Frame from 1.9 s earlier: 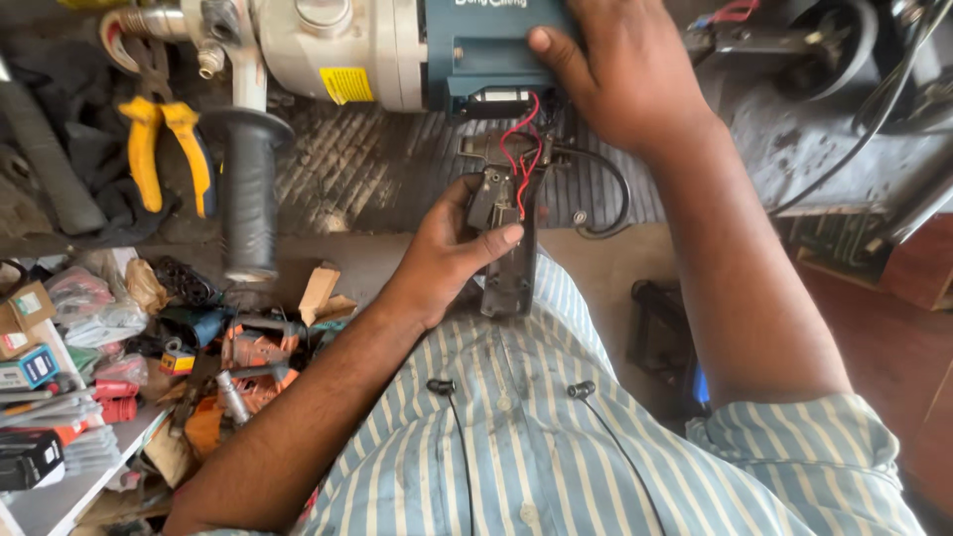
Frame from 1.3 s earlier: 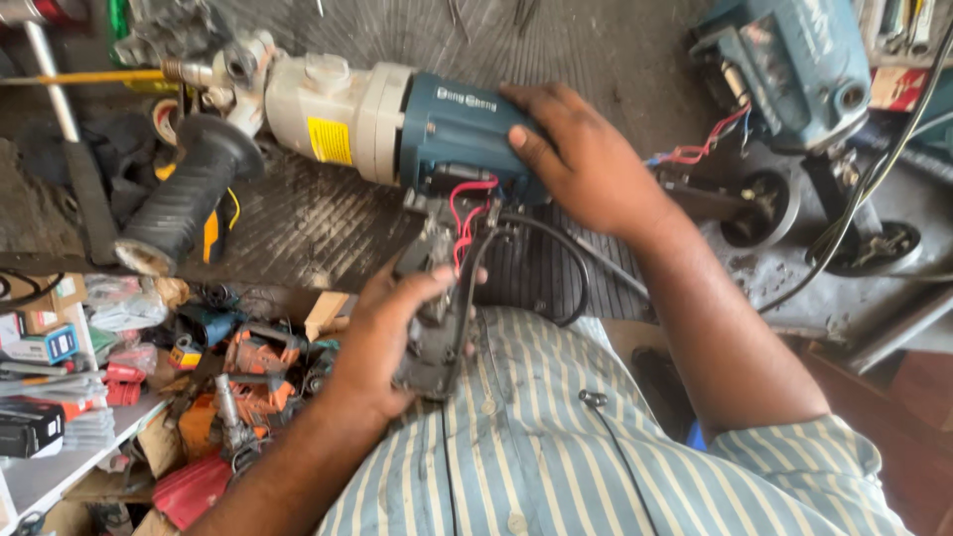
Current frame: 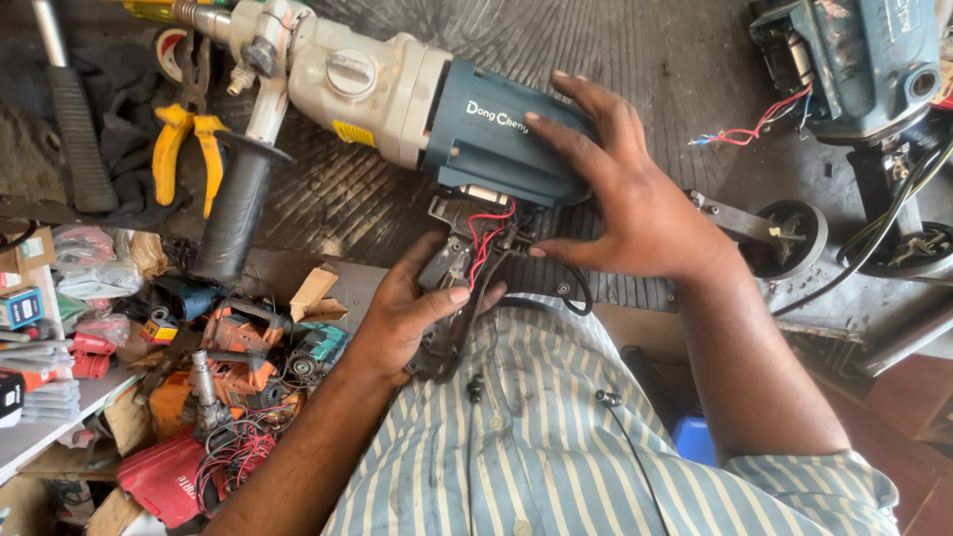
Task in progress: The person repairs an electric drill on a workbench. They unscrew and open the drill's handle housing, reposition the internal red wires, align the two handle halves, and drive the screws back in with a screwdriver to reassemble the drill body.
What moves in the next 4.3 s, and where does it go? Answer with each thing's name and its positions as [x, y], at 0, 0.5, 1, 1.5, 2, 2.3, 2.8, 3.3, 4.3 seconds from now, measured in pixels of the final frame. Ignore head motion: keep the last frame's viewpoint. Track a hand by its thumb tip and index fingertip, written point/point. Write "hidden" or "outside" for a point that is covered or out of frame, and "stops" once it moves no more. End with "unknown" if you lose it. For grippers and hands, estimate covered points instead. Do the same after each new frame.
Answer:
teal and grey DongCheng drill: [439, 113] [425, 140] [411, 131] [379, 120] [376, 77] [379, 40] [372, 20] outside outside
black drill handle housing: [459, 286] [441, 292] [445, 297] [425, 294] [415, 259] [417, 233] [420, 223] [405, 191] [414, 137]
red internal drill wires: [485, 238] [468, 261] [474, 241] [444, 240] [441, 195] [446, 159] [446, 152] [432, 113] [432, 49]
left hand: [461, 290]/[457, 231] [441, 318]/[439, 239] [449, 311]/[438, 219] [425, 306]/[417, 214] [416, 265]/[402, 158] [416, 241]/[397, 126] [426, 219]/[408, 117] [409, 169]/[414, 95] [421, 93]/[419, 37]
right hand: [540, 251]/[540, 120] [527, 259]/[517, 199] [521, 222]/[525, 145] [486, 214]/[498, 127] [483, 164]/[488, 64] [502, 120]/[500, 29] [494, 128]/outside [479, 109]/outside [479, 67]/outside

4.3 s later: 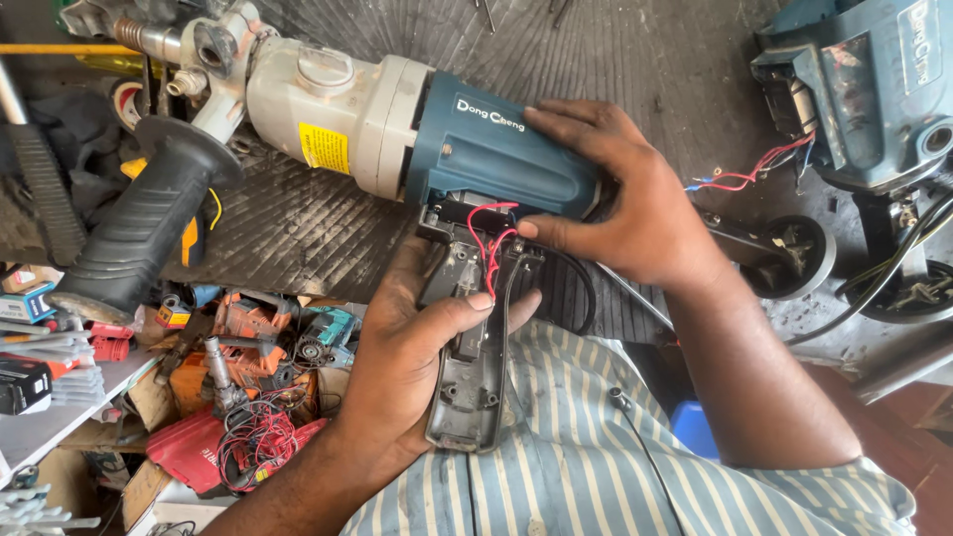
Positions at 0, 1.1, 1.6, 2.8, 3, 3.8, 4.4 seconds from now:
teal and grey DongCheng drill: [417, 134] [400, 103] [396, 108] [376, 79] [377, 79] [379, 79] [369, 78]
black drill handle housing: [474, 328] [458, 306] [453, 307] [432, 286] [430, 284] [429, 289] [422, 288]
red internal drill wires: [488, 246] [474, 213] [470, 231] [458, 206] [456, 208] [456, 221] [452, 211]
left hand: [482, 299]/[473, 216] [467, 273]/[458, 184] [458, 271]/[455, 187] [444, 253]/[439, 168] [443, 251]/[437, 169] [448, 264]/[436, 178] [436, 258]/[427, 166]
right hand: [526, 234]/[534, 117] [520, 199]/[513, 112] [520, 228]/[483, 215] [480, 237]/[462, 211] [504, 254]/[466, 214] [508, 268]/[456, 207] [479, 258]/[466, 208]

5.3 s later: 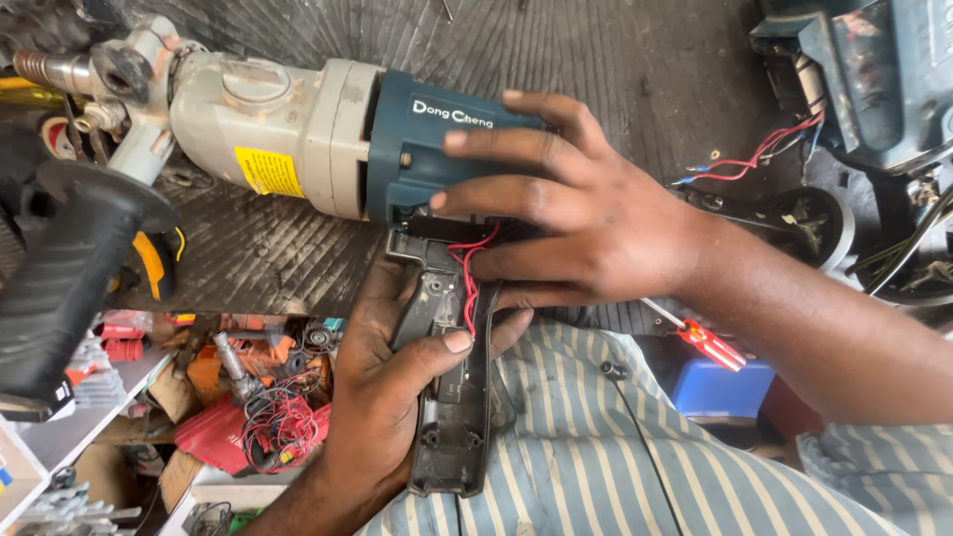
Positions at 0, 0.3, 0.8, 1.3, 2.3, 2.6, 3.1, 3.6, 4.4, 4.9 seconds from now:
teal and grey DongCheng drill: [372, 143] [366, 150] [363, 150] [364, 152] [357, 149] [357, 149] [360, 155] [360, 171] [347, 170] [344, 159]
black drill handle housing: [450, 357] [444, 362] [441, 363] [440, 366] [430, 363] [431, 365] [434, 368] [441, 379] [433, 383] [442, 358]
left hand: [459, 337]/[444, 228] [455, 341]/[440, 231] [452, 341]/[438, 233] [453, 346]/[438, 239] [442, 346]/[430, 231] [443, 346]/[431, 236] [449, 353]/[433, 244] [447, 355]/[441, 247] [439, 343]/[435, 254] [370, 301]/[318, 213]
right hand: [508, 308]/[488, 265] [485, 309]/[465, 271] [486, 308]/[472, 274] [496, 302]/[485, 279] [483, 326]/[470, 284] [483, 320]/[473, 285] [490, 329]/[484, 300] [542, 267]/[550, 187] [509, 293]/[516, 175] [527, 282]/[503, 184]

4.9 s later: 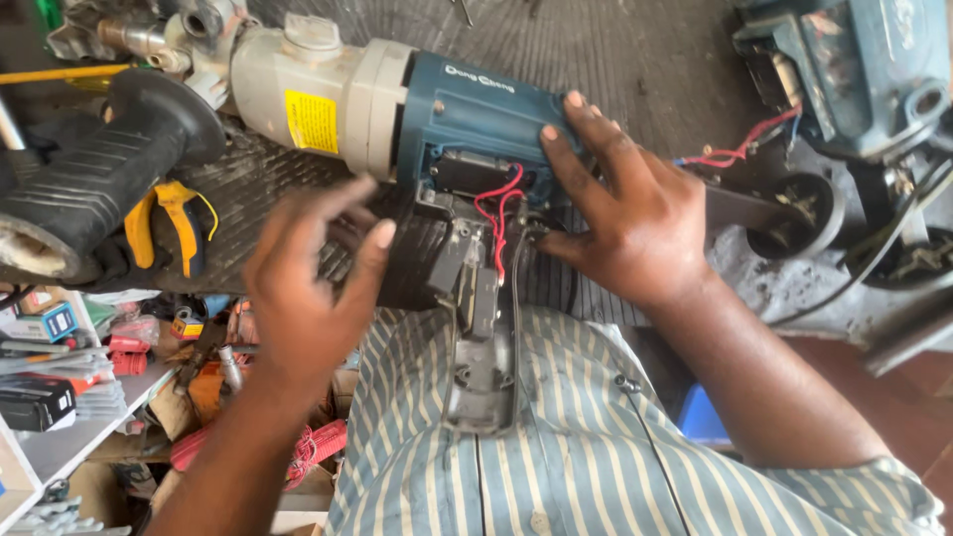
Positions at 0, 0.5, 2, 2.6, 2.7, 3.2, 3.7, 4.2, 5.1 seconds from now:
teal and grey DongCheng drill: [402, 113] [276, 277] [360, 456] [360, 380] [363, 367] [355, 338] [357, 331] [359, 345] [328, 400]
black drill handle housing: [479, 305] [495, 300] [504, 206] [507, 189] [509, 188] [509, 179] [516, 174] [522, 165] [519, 135]
left hand: [424, 231]/[381, 153] [383, 226]/[421, 108] [422, 267]/[423, 239] [415, 254]/[430, 220] [416, 250]/[431, 216] [421, 243]/[425, 213] [426, 245]/[424, 216] [426, 252]/[425, 218] [420, 216]/[425, 174]
right hand: [559, 241]/[546, 132] [529, 255]/[518, 166] [511, 277]/[524, 251] [513, 266]/[529, 253] [516, 265]/[530, 247] [512, 250]/[530, 232] [506, 251]/[544, 242] [512, 262]/[536, 224] [520, 234]/[528, 201]

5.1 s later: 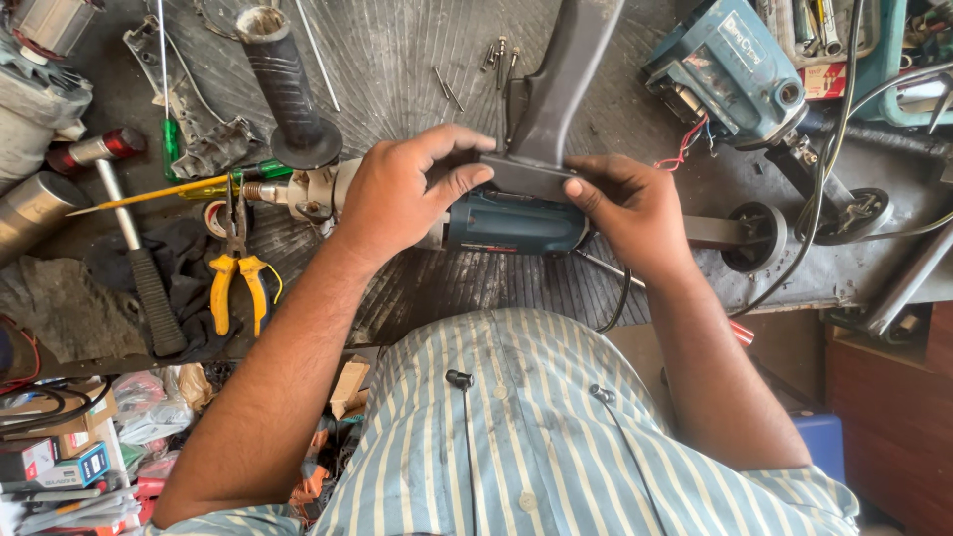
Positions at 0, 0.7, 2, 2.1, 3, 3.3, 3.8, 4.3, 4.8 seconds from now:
teal and grey DongCheng drill: [447, 211] [447, 211] [447, 211] [447, 211] [448, 214] [443, 227] [431, 182] [421, 217] [453, 245]
black drill handle housing: [554, 97] [590, 111] [554, 135] [554, 129] [550, 121] [549, 139] [556, 179] [565, 182] [560, 229]
long metal screw: [453, 97] [453, 97] [453, 97] [453, 97] [453, 97] [453, 97] [453, 97] [459, 139] [466, 186]
left hand: [484, 176]/[483, 145] [536, 185]/[540, 200] [483, 214]/[491, 176] [480, 213]/[490, 177] [474, 212]/[484, 182] [472, 223]/[484, 191] [453, 225]/[476, 208] [446, 42]/[450, 46] [503, 128]/[486, 117]
right hand: [568, 188]/[568, 166] [579, 201]/[580, 173] [560, 221]/[570, 178] [560, 222]/[570, 179] [558, 218]/[562, 178] [539, 232]/[562, 157] [507, 224]/[503, 180] [511, 237]/[503, 182] [511, 265]/[506, 198]

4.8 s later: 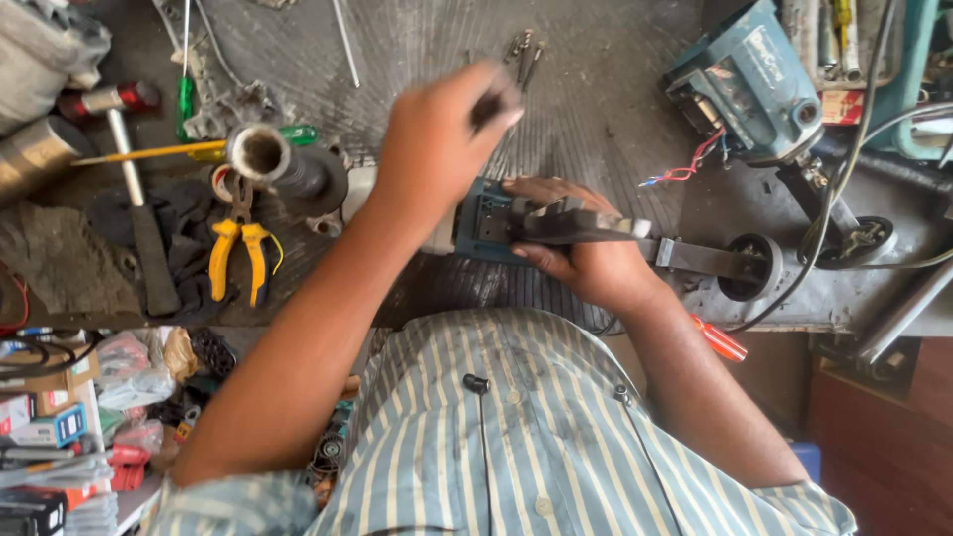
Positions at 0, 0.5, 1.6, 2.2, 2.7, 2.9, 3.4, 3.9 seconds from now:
teal and grey DongCheng drill: [462, 217] [447, 232] [418, 266] [451, 250] [460, 255] stops
black drill handle housing: [566, 223] [560, 231] [544, 251] [562, 233] [562, 227] [565, 223] [560, 232] [557, 230]
long metal screw: [473, 177] [476, 228] [489, 232] [489, 229] [489, 226] [496, 226] [486, 230] hidden
left hand: [520, 116]/[504, 103] [451, 253]/[446, 240] [456, 283]/[461, 267] [479, 285]/[477, 256] [495, 272]/[486, 247] [491, 268]/[491, 254] [479, 284]/[480, 252] [488, 278]/[476, 253]
right hand: [513, 254]/[515, 187] [503, 269]/[505, 227] [484, 288]/[481, 234] [517, 269]/[512, 227] [513, 274]/[516, 237] [512, 273]/[516, 242] stops

